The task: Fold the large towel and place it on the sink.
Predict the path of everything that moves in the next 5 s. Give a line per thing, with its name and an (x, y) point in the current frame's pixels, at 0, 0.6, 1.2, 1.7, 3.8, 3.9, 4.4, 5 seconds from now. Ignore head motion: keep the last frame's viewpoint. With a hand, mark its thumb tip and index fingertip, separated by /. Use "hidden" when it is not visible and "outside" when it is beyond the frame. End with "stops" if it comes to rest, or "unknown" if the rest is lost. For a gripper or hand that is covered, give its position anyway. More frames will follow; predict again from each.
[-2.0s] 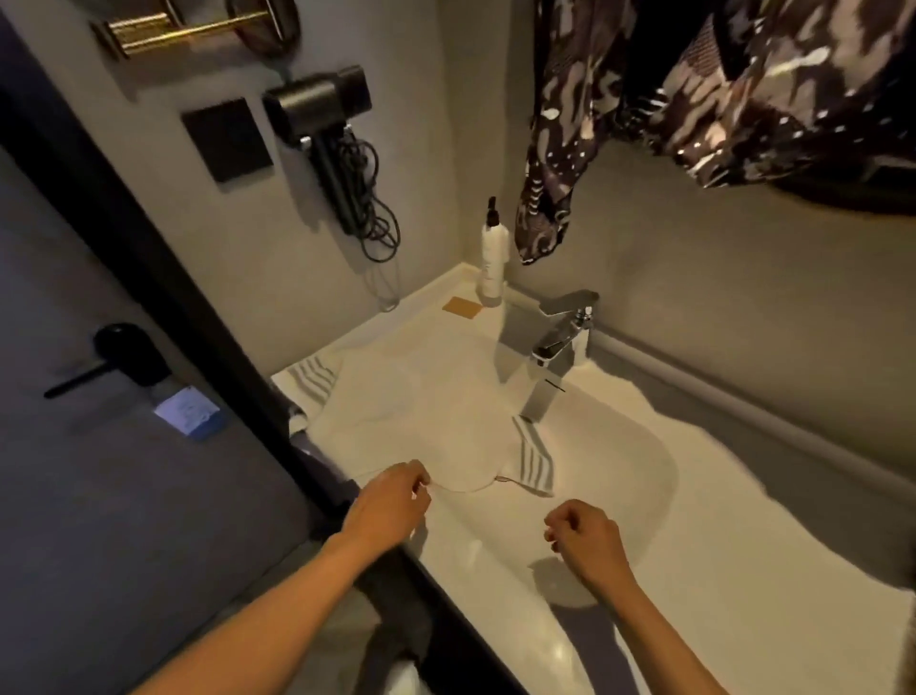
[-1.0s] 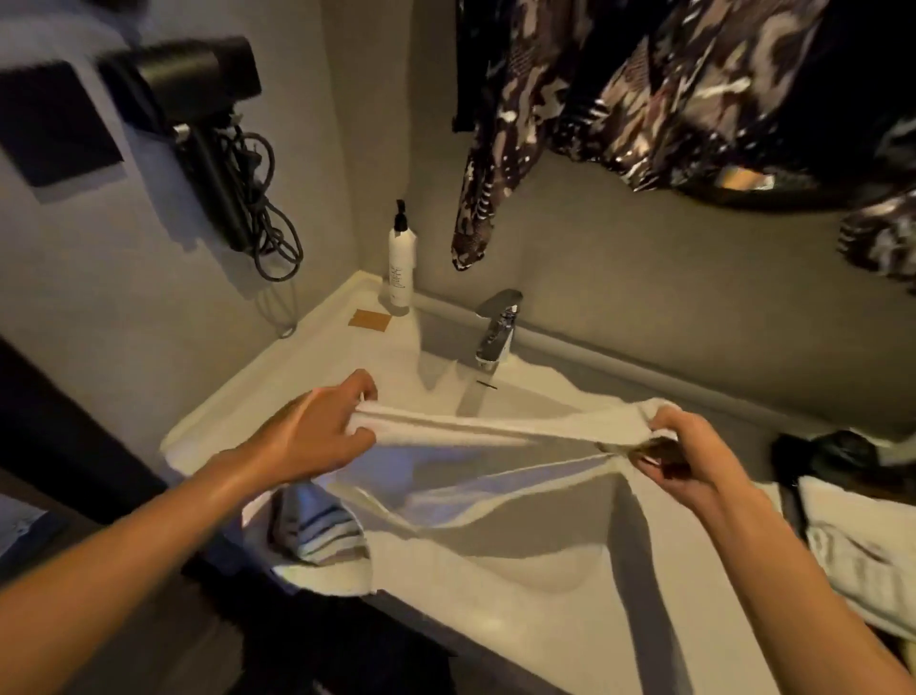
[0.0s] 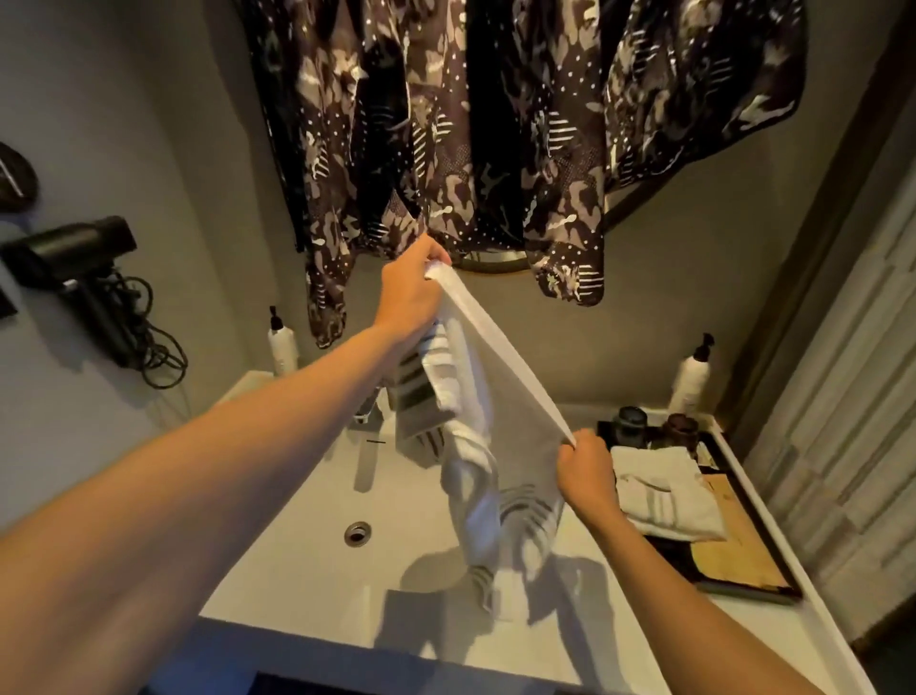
large white towel with gray stripes: (490, 437) (395, 360) (364, 410) (448, 507) (409, 573) (413, 573) (414, 575) (426, 574)
left hand: (426, 284)/(445, 269) (390, 240)/(408, 231) (265, 288)/(249, 286) (238, 529)/(282, 509) (244, 542)/(224, 562) (244, 544)/(223, 564) (239, 544)/(214, 565) (246, 564)/(231, 572)
right hand: (572, 446)/(568, 455) (429, 418)/(469, 365) (523, 415)/(527, 408) (581, 580)/(573, 546) (604, 532)/(619, 551) (603, 535)/(614, 550) (608, 546)/(633, 542) (620, 548)/(628, 561)

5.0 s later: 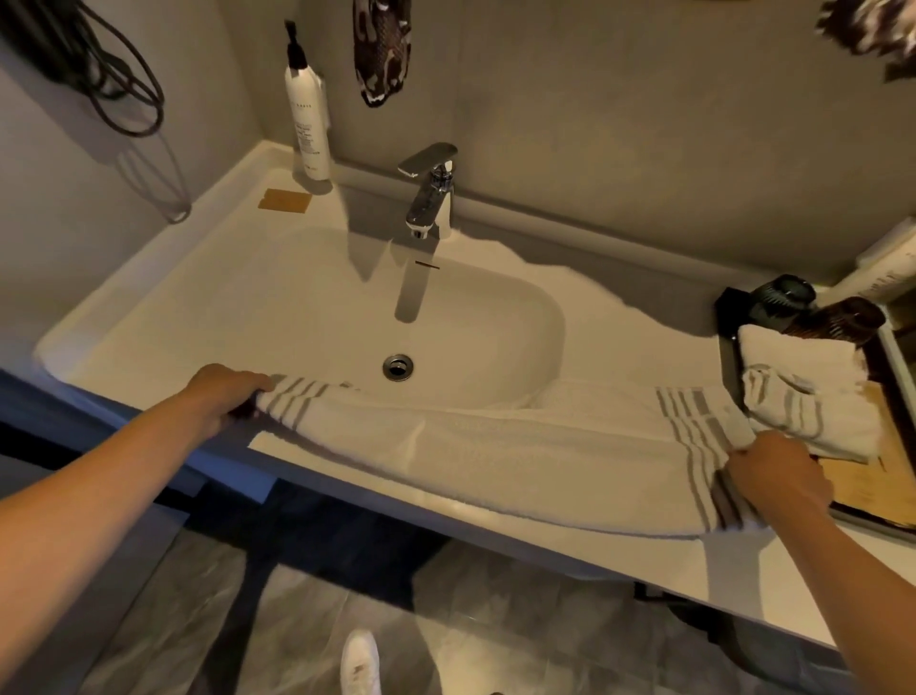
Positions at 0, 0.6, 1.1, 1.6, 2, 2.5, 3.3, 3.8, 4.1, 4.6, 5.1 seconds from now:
large white towel with gray stripes: (508, 456) (504, 474) (512, 466) (516, 453) (525, 449) (536, 446) (529, 479) (532, 477) (518, 480) (511, 479) (497, 474)
left hand: (273, 394)/(256, 397) (277, 414)/(248, 369) (394, 419)/(383, 420) (397, 373)/(384, 374) (386, 403)/(375, 408) (372, 441)/(381, 436) (299, 485)/(343, 430) (551, 497)/(553, 450) (522, 502)/(524, 452) (628, 538)/(625, 481) (616, 502)/(618, 481)
right hand: (743, 456)/(752, 473) (709, 466)/(726, 431) (627, 474)/(632, 467) (613, 402)/(626, 404) (574, 421)/(577, 391) (556, 501)/(555, 481) (629, 555)/(631, 498) (652, 513)/(676, 479) (703, 530)/(728, 503) (730, 534)/(809, 530) (661, 437)/(683, 437)

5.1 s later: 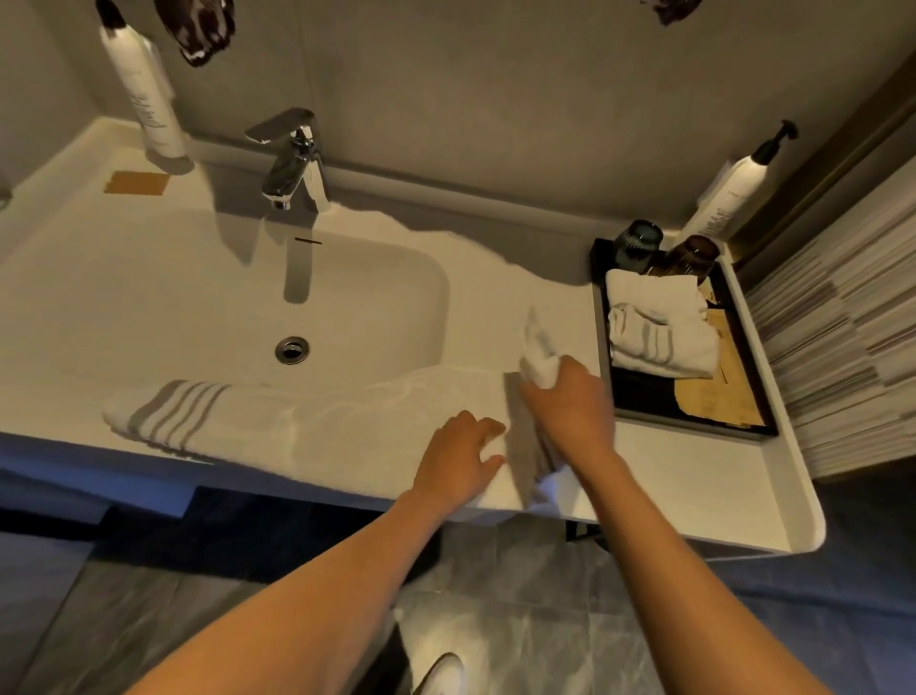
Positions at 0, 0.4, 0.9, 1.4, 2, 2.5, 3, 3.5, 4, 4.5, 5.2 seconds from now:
large white towel with gray stripes: (379, 434) (348, 435) (300, 410) (262, 417) (250, 420) (285, 428) (526, 432) (537, 455) (539, 421) (507, 415) (516, 421)
left hand: (496, 443)/(500, 424) (374, 392)/(388, 396) (216, 402)/(226, 378) (143, 366)/(154, 338) (188, 449)/(208, 402) (132, 469)/(185, 438) (403, 492)/(434, 477) (393, 492)/(427, 480) (447, 366)/(440, 360) (469, 359)/(471, 336) (490, 394)/(490, 364)
right hand: (522, 375)/(547, 373) (384, 424)/(413, 414) (211, 366)/(246, 346) (164, 383)/(148, 413) (269, 443)/(297, 400) (400, 491)/(365, 449) (630, 542)/(609, 489) (639, 544)/(622, 507) (642, 431)/(652, 419) (539, 437)/(529, 407) (534, 416)/(541, 387)

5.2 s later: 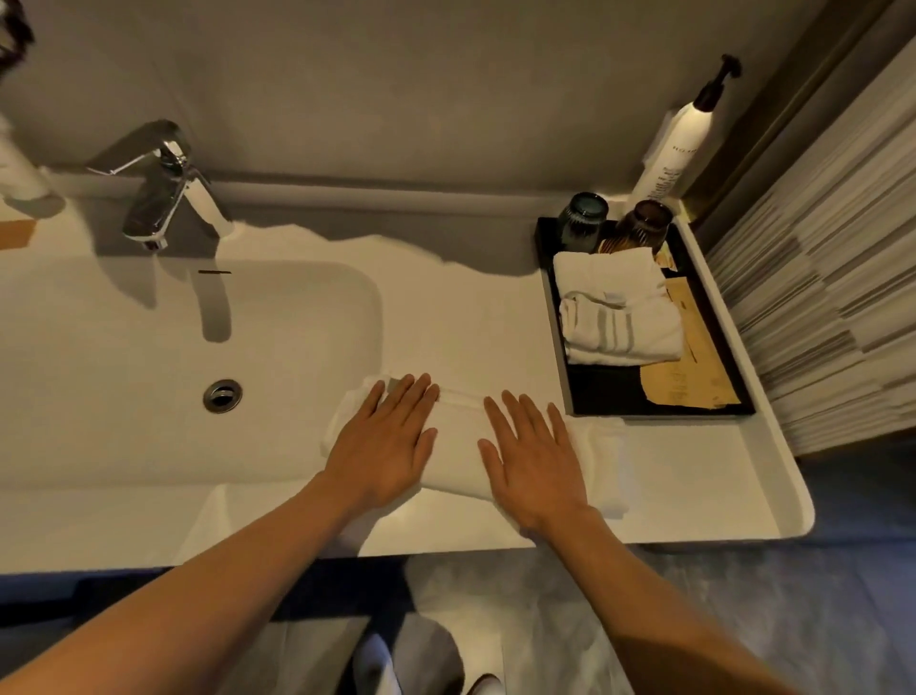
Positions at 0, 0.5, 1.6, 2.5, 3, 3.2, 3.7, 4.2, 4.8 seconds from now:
large white towel with gray stripes: (467, 449) (487, 443) (445, 449) (461, 435) (456, 477) (458, 467) (487, 436) (471, 429) (466, 435)
left hand: (431, 427)/(432, 386) (507, 482)/(507, 429) (385, 381)/(414, 407) (427, 387)/(416, 377) (446, 434)/(417, 414) (445, 408)/(414, 387) (483, 592)/(493, 554) (399, 462)/(429, 463) (446, 412)/(439, 422)
right hand: (485, 442)/(492, 403) (558, 448)/(578, 402) (378, 415)/(414, 410) (508, 478)/(521, 457) (488, 494)/(480, 432) (474, 427)/(485, 389) (530, 435)/(517, 393) (465, 483)/(462, 413) (491, 430)/(493, 405)

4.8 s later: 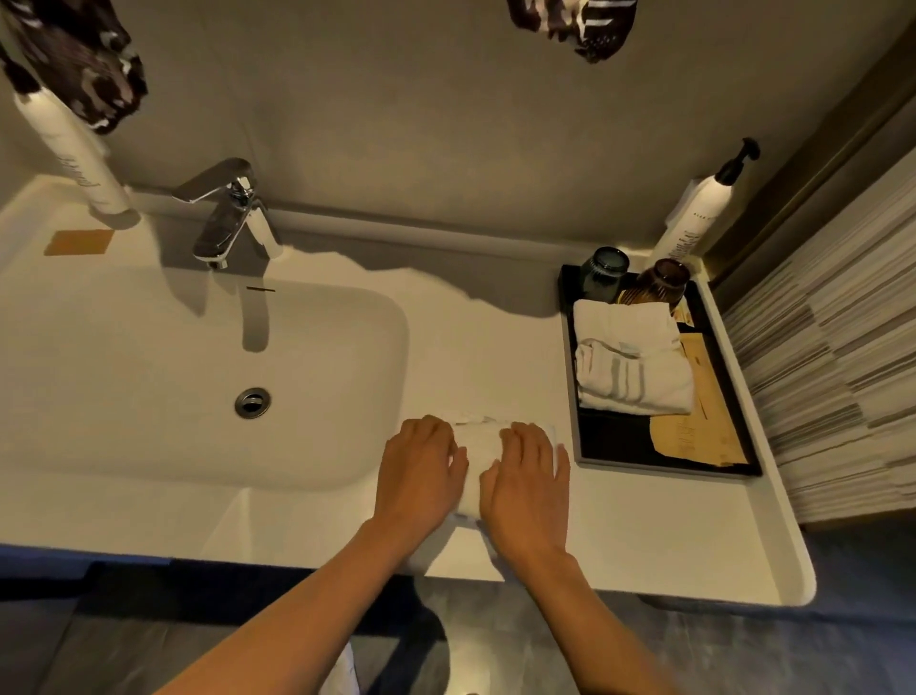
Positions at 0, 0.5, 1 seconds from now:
large white towel with gray stripes: (477, 466) (477, 469) (423, 346)
left hand: (460, 442)/(452, 451) (456, 444)/(428, 426) (398, 326)/(394, 338)
right hand: (500, 464)/(505, 440) (504, 459)/(542, 418) (452, 340)/(466, 331)

